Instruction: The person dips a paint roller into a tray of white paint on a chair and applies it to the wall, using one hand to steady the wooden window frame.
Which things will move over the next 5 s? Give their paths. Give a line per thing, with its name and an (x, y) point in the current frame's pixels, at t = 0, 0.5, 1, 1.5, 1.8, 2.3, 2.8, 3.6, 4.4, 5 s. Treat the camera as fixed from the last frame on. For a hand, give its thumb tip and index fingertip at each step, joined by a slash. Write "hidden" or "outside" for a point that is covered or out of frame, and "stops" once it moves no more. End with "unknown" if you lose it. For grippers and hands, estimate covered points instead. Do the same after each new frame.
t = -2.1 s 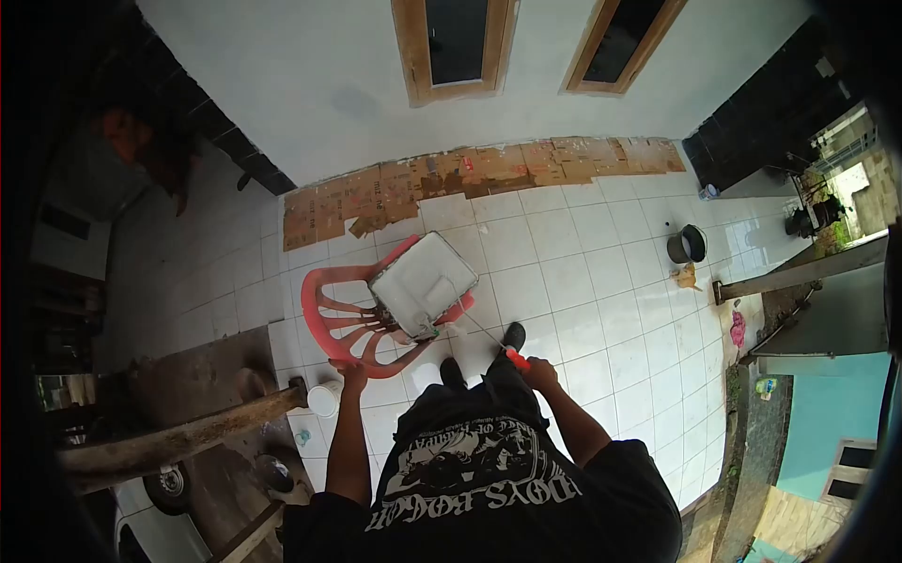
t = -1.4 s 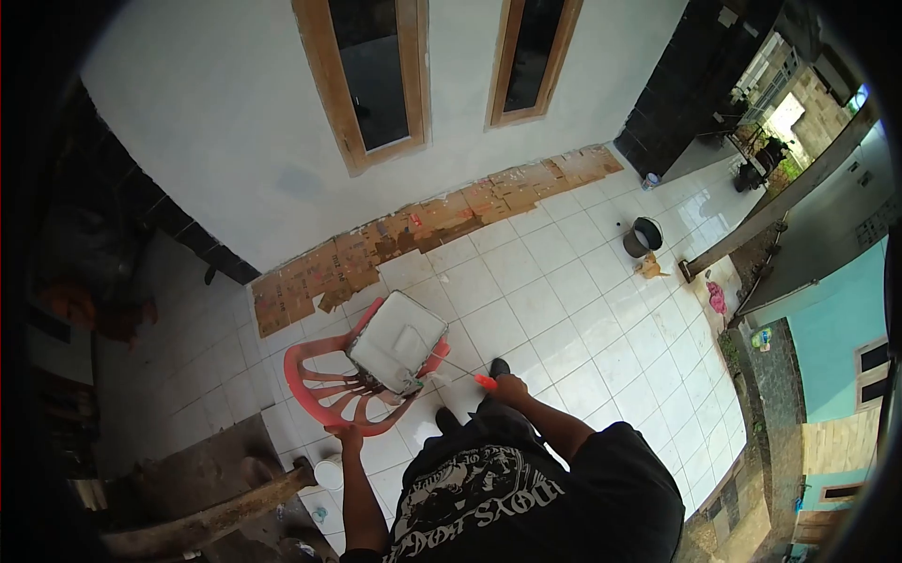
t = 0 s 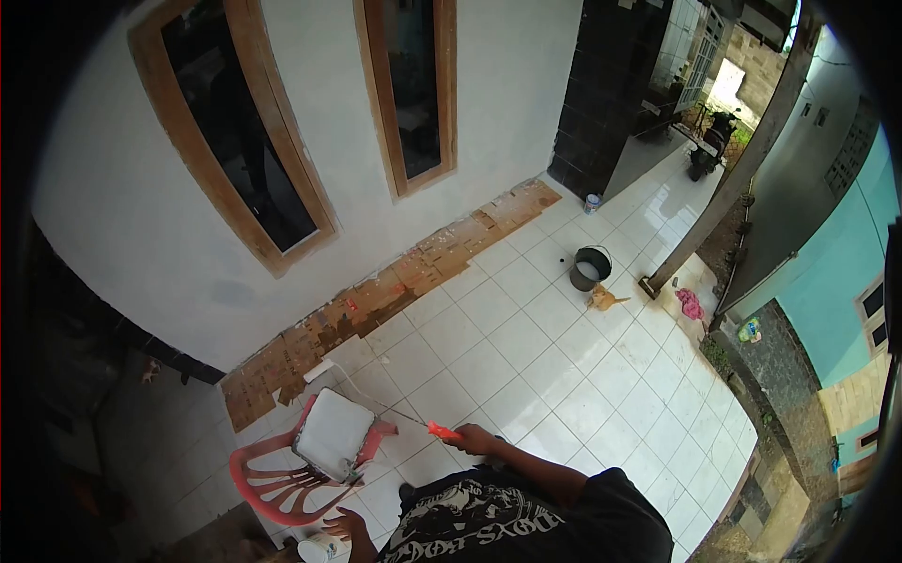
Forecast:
long paint roller with orange handle: (386, 408) (492, 240) (532, 124) (552, 68) (559, 43) (544, 54) (551, 30) (547, 44) (542, 28) (530, 95)
left hand: (333, 506)/(320, 520) (390, 447)/(371, 459) (414, 314)/(399, 326) (429, 192)/(418, 200) (445, 177)/(437, 181) (456, 117)/(446, 120) (471, 70)/(454, 66) (464, 69)/(442, 65) (455, 77)/(431, 77) (455, 76)/(429, 78)
right hand: (443, 439)/(456, 446) (514, 296)/(525, 302) (536, 162)/(544, 171) (550, 96)/(553, 103) (559, 70)/(558, 76) (548, 83)/(545, 88) (548, 54)/(545, 60) (540, 70)/(537, 78) (540, 56)/(538, 64) (539, 117)/(539, 125)

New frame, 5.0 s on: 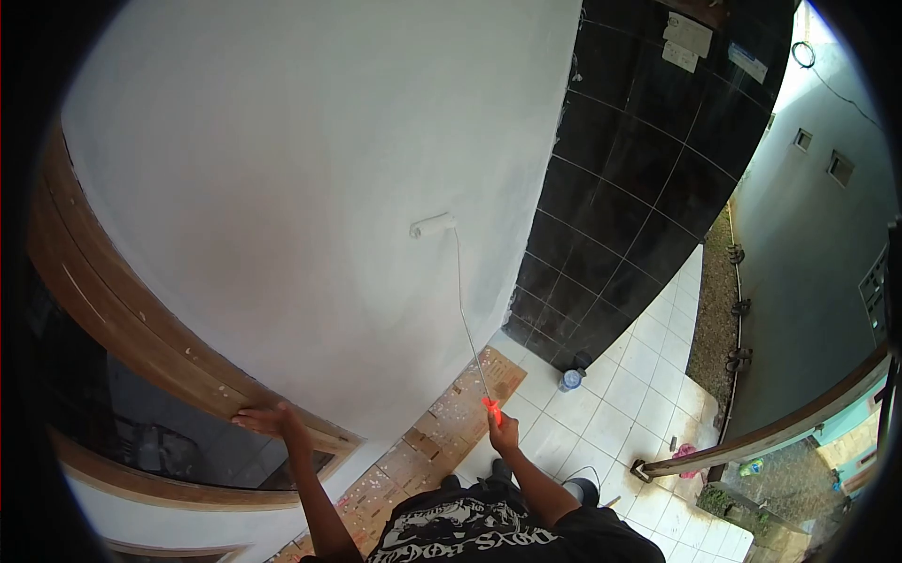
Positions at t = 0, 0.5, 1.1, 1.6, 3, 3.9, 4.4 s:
long paint roller with orange handle: (467, 331) (467, 334) (492, 291) (481, 324) (482, 307) (470, 294) (461, 299)
left hand: (281, 402)/(236, 411) (275, 402)/(236, 410) (278, 405)/(234, 410) (269, 392)/(231, 411) (270, 367)/(230, 394) (301, 381)/(223, 407) (309, 383)/(226, 406)
right hand: (490, 410)/(491, 421) (487, 412)/(489, 422) (497, 378)/(491, 391) (500, 403)/(501, 417) (522, 377)/(526, 374) (493, 377)/(499, 386) (465, 388)/(474, 397)

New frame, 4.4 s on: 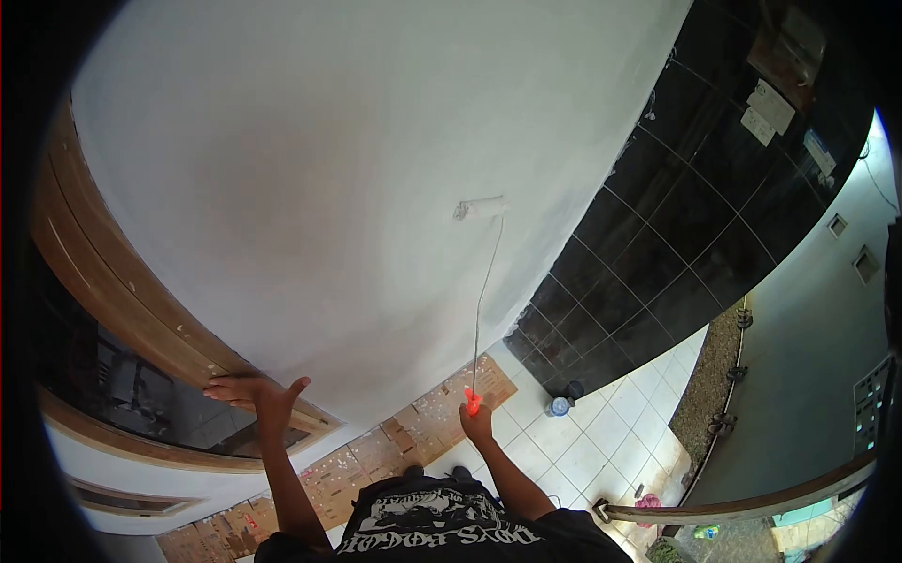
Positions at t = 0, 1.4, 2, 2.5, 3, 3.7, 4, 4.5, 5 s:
long paint roller with orange handle: (478, 312) (493, 202) (542, 123) (480, 280) (540, 110) (508, 176) (489, 203) (448, 365) (458, 254)
left hand: (305, 373)/(212, 381) (302, 371)/(210, 381) (304, 376)/(212, 380) (307, 365)/(215, 378) (307, 371)/(231, 367) (306, 372)/(213, 380) stops
right hand: (461, 404)/(467, 414) (463, 338)/(466, 354) (512, 257)/(487, 259) (476, 391)/(466, 379) (523, 251)/(502, 262) (484, 311)/(474, 292) (466, 332)/(458, 312) (463, 447)/(458, 456) (453, 373)/(447, 363)

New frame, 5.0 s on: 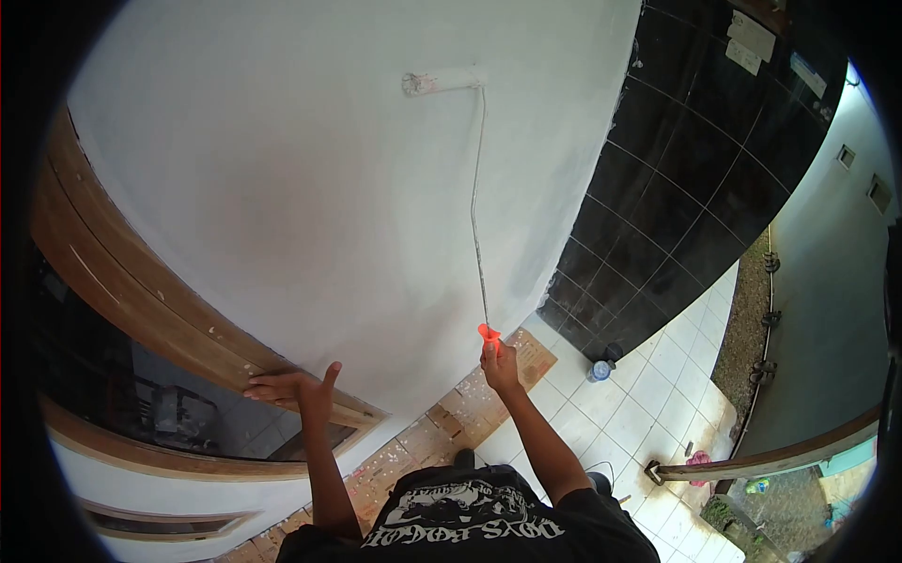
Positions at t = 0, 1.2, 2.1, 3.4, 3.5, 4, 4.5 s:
long paint roller with orange handle: (474, 225) (501, 122) (536, 144) (521, 285) (525, 296) (521, 203) (537, 204)
left hand: (337, 360)/(249, 381) (337, 356)/(283, 373) (330, 351)/(301, 355) (263, 345)/(241, 367) (259, 347)/(241, 370) (265, 353)/(250, 370) (268, 355)/(251, 369)
right hand: (486, 341)/(480, 334) (498, 248)/(490, 274) (523, 249)/(512, 272) (552, 353)/(551, 353) (557, 357)/(556, 358) (550, 281)/(546, 283) (557, 285)/(548, 279)

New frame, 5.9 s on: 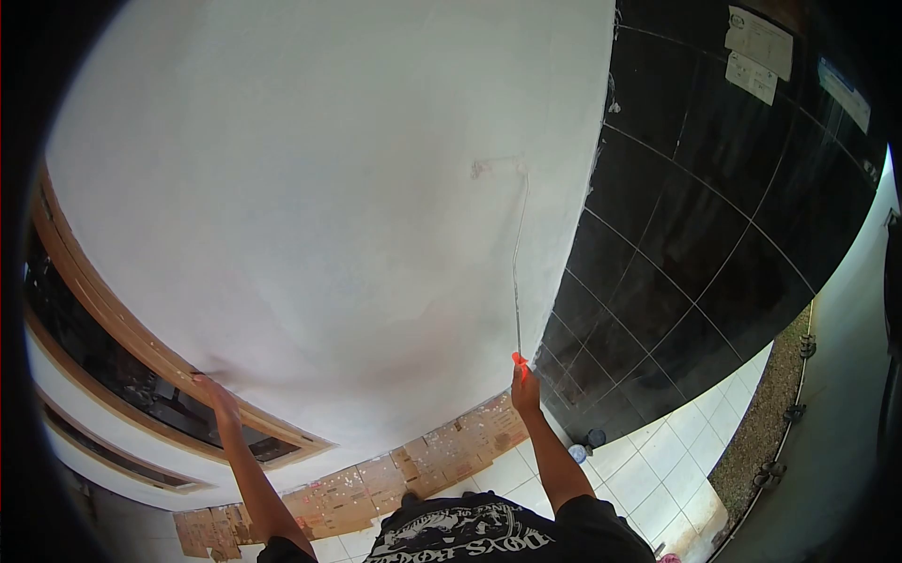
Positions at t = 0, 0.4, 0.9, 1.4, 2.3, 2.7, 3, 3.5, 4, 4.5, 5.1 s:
long paint roller with orange handle: (514, 276) (518, 310) (527, 221) (538, 227) (525, 161) (470, 203) (473, 170) (418, 233) (378, 252) (373, 160) (426, 135)
right hand: (517, 366)/(517, 355) (523, 395)/(524, 386) (521, 320)/(517, 324) (543, 326)/(546, 317) (511, 270)/(507, 306) (445, 310)/(443, 344) (455, 272)/(453, 314) (389, 336)/(388, 369) (346, 349)/(348, 380) (354, 256)/(357, 301) (406, 227)/(403, 275)

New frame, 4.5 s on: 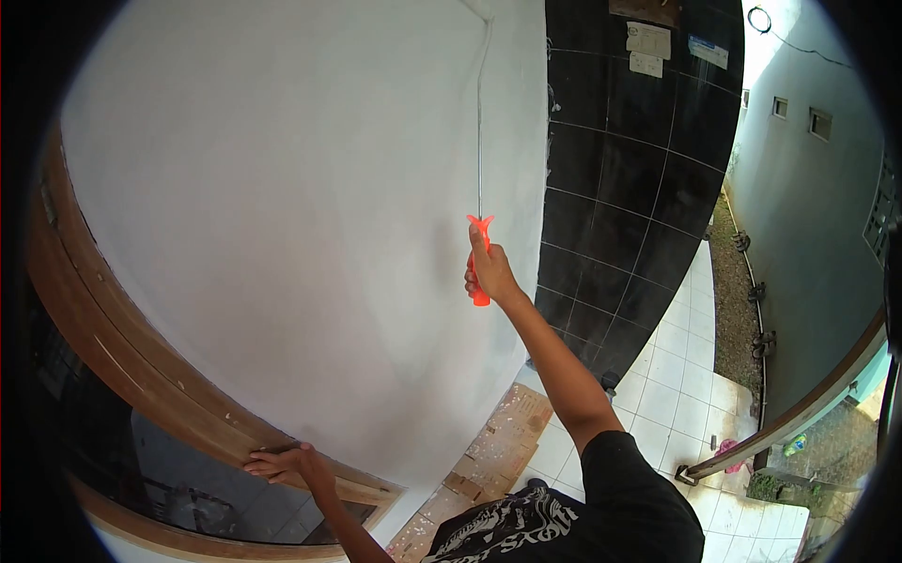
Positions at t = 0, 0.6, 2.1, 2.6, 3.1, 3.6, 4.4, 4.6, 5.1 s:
long paint roller with orange handle: (479, 152) (502, 135) (512, 173) (525, 123) (505, 268) (528, 370) (561, 530) (552, 558) outside
left hand: (299, 438)/(248, 458) (298, 437)/(247, 456) (297, 435)/(247, 451) (287, 451)/(251, 457) (280, 462)/(256, 465) unknown
right hand: (474, 226)/(477, 266) (499, 200)/(499, 238) (539, 257)/(532, 269) (546, 195)/(537, 213) (542, 343)/(539, 346) (580, 424)/(580, 440) (593, 557)/(601, 554) outside outside

